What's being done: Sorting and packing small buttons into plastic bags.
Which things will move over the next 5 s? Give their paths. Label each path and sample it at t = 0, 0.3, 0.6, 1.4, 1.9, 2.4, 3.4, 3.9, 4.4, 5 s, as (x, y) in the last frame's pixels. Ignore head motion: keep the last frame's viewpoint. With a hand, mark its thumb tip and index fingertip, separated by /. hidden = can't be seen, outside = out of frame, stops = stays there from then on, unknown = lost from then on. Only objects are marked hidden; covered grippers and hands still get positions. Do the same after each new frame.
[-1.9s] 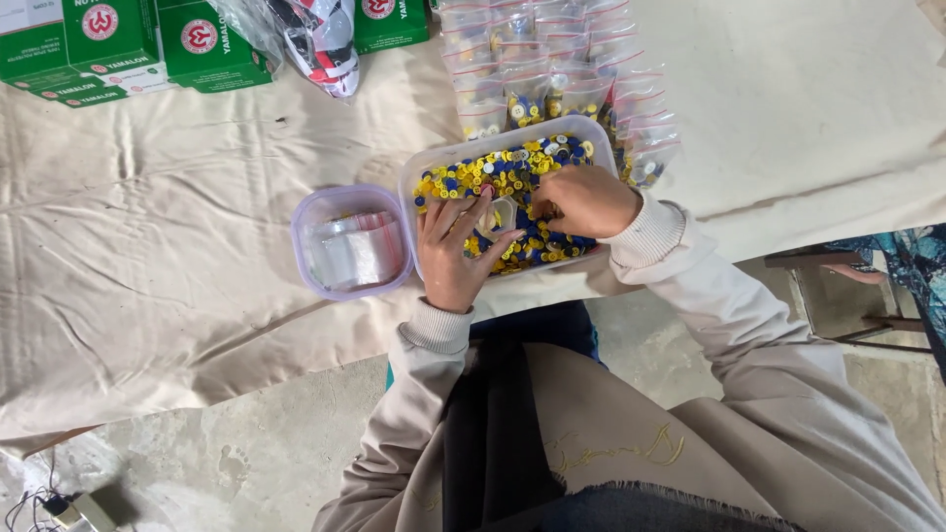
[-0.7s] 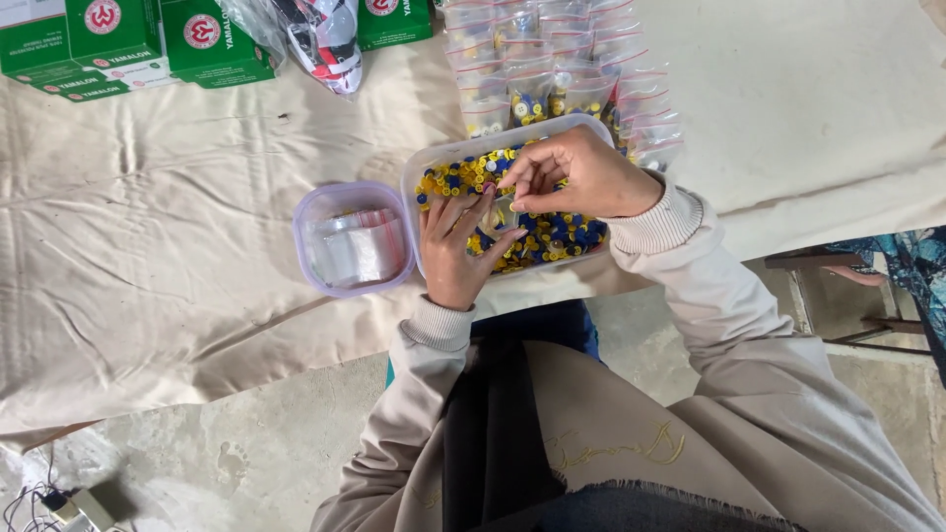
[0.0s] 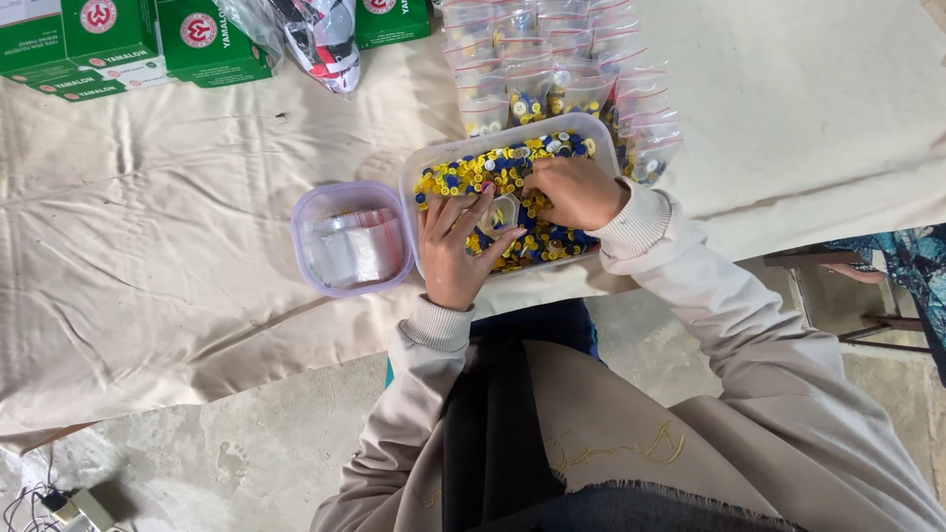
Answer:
small yellow button: hidden hidden (532, 199) (500, 200) hidden hidden hidden hidden hidden hidden
right hand: (537, 209)/(527, 191) (530, 207)/(528, 199) (538, 199)/(533, 194) (501, 206)/(492, 190) (536, 201)/(532, 193) (531, 209)/(535, 208) (528, 176)/(524, 159) (548, 248)/(547, 232) (559, 219)/(550, 205) (517, 196)/(518, 193)

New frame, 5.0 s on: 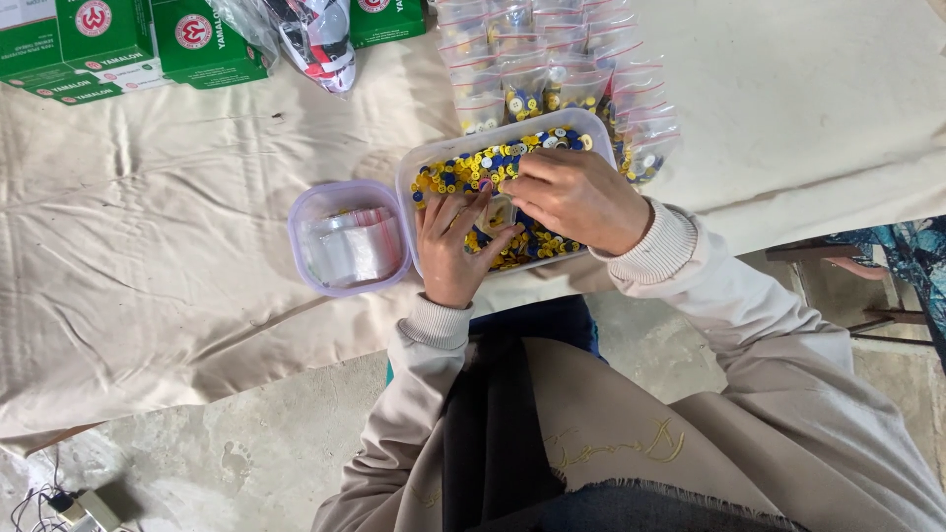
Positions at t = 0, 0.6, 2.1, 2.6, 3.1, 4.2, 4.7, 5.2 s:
small clear zip bag of yellow and white buttons: (495, 216) (491, 215) (479, 157) (474, 152) (394, 32) (411, 5) stops
left hand: (510, 222)/(486, 189) (514, 218)/(485, 186) (474, 149)/(492, 138) (462, 133)/(474, 124) (387, 9)/(384, 10) (423, 40)/outside (360, 176)/(355, 174) (359, 232)/(352, 234)
right hand: (514, 194)/(514, 191) (528, 219)/(518, 204) (480, 160)/(484, 133) (485, 116)/(488, 112) (567, 175)/(562, 166) (538, 217)/(538, 213) (550, 211)/(547, 208) (544, 221)/(540, 222)

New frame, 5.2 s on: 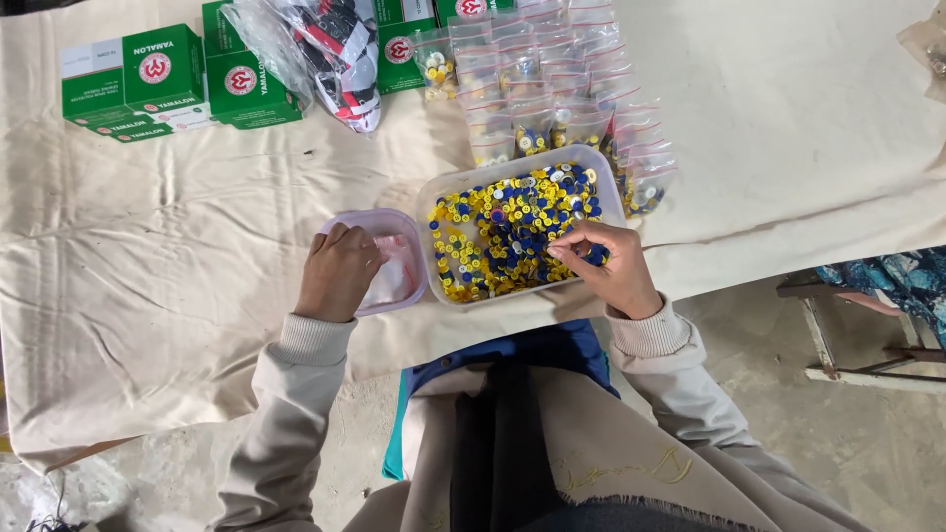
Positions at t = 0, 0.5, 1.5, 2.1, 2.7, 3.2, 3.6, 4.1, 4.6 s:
small clear zip bag with red seal: (381, 272) (462, 270) (499, 230) (476, 238) (499, 246) stops
left hand: (378, 258)/(372, 260) (453, 259)/(450, 259) (506, 254)/(499, 259) (498, 250)/(494, 263) (465, 255)/(452, 245) (511, 260)/(488, 233) (510, 246)/(503, 231) (514, 256)/(482, 215) (518, 258)/(486, 217)
right hand: (553, 245)/(549, 246) (500, 251)/(488, 228) (508, 261)/(508, 259) (512, 232)/(508, 242) (525, 248)/(530, 241) (516, 246)/(526, 235) (507, 242)/(518, 238) (521, 247)/(517, 230) (532, 220)/(529, 213)

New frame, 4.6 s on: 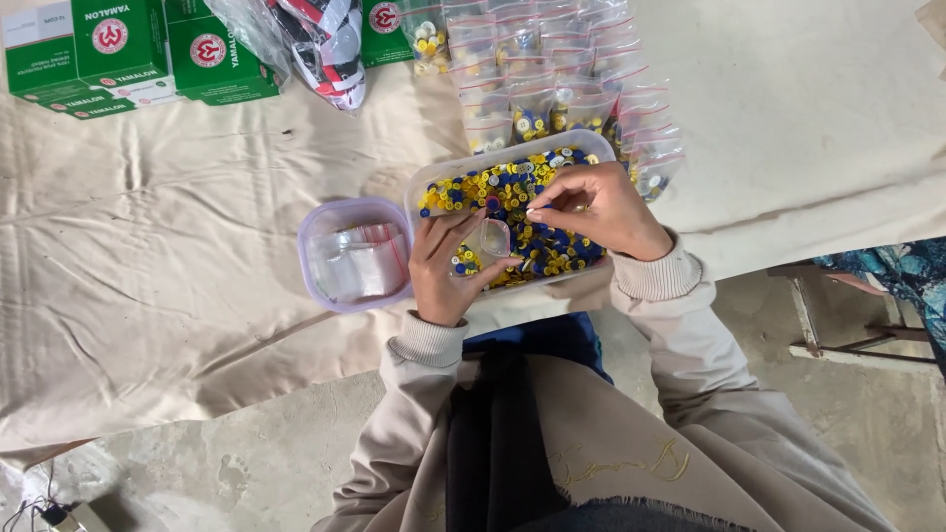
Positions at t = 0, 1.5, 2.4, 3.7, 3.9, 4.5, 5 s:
right hand: (532, 214)/(529, 206) (531, 251)/(535, 239) (506, 232)/(502, 219) (531, 235)/(532, 231) (514, 236)/(510, 231) (509, 224)/(498, 198) (559, 244)/(552, 233)

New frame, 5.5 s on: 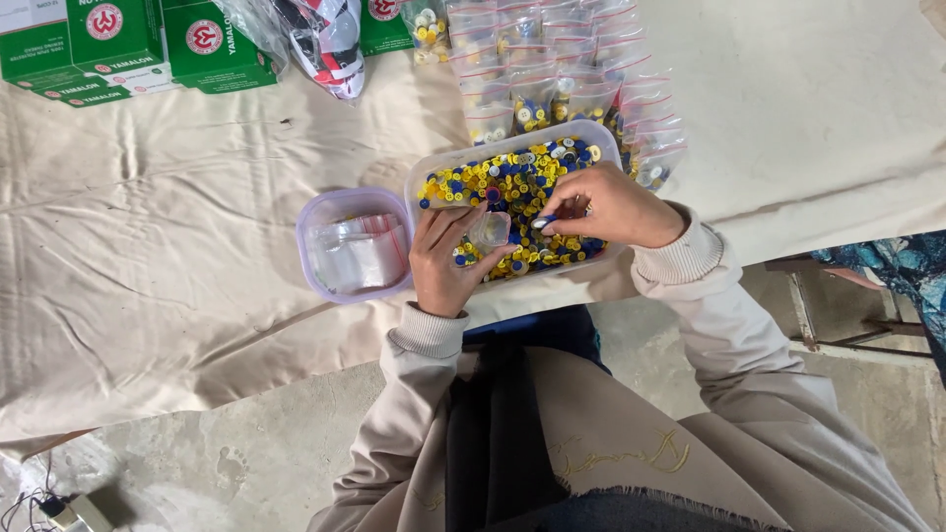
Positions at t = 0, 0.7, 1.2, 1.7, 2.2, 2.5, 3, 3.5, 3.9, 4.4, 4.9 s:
small blue button: (542, 222) (513, 224) (507, 222) (486, 219) hidden hidden hidden hidden hidden hidden hidden
small yellow button: hidden hidden hidden hidden hidden hidden (519, 206) (502, 218) hidden hidden hidden
right hand: (548, 228)/(544, 216) (514, 233)/(499, 207) (507, 227)/(501, 214) (493, 220)/(489, 216) (514, 200)/(511, 199) (512, 230)/(508, 216) (525, 207)/(521, 200) (504, 223)/(501, 214) (497, 230)/(488, 212) (535, 197)/(529, 178) (527, 193)/(526, 190)

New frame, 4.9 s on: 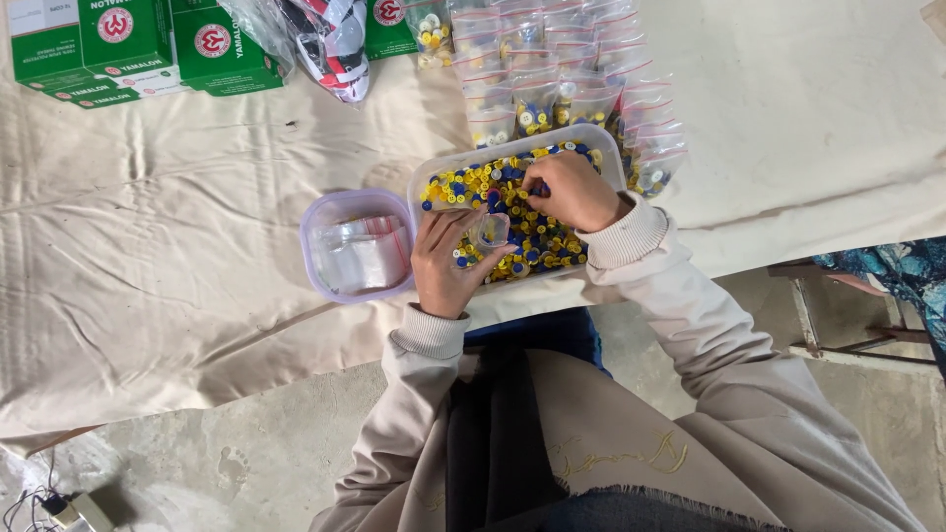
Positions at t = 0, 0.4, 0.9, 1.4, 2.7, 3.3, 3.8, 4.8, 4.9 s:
small dark blue button: hidden (528, 196) (508, 222) hidden hidden hidden hidden hidden hidden
right hand: (528, 195)/(528, 192) (526, 204)/(521, 189) (505, 230)/(492, 219) (488, 238)/(481, 228) (518, 220)/(512, 210) (502, 213)/(499, 204) (516, 218)/(505, 198) (511, 220)/(501, 217) (511, 219)/(500, 217)

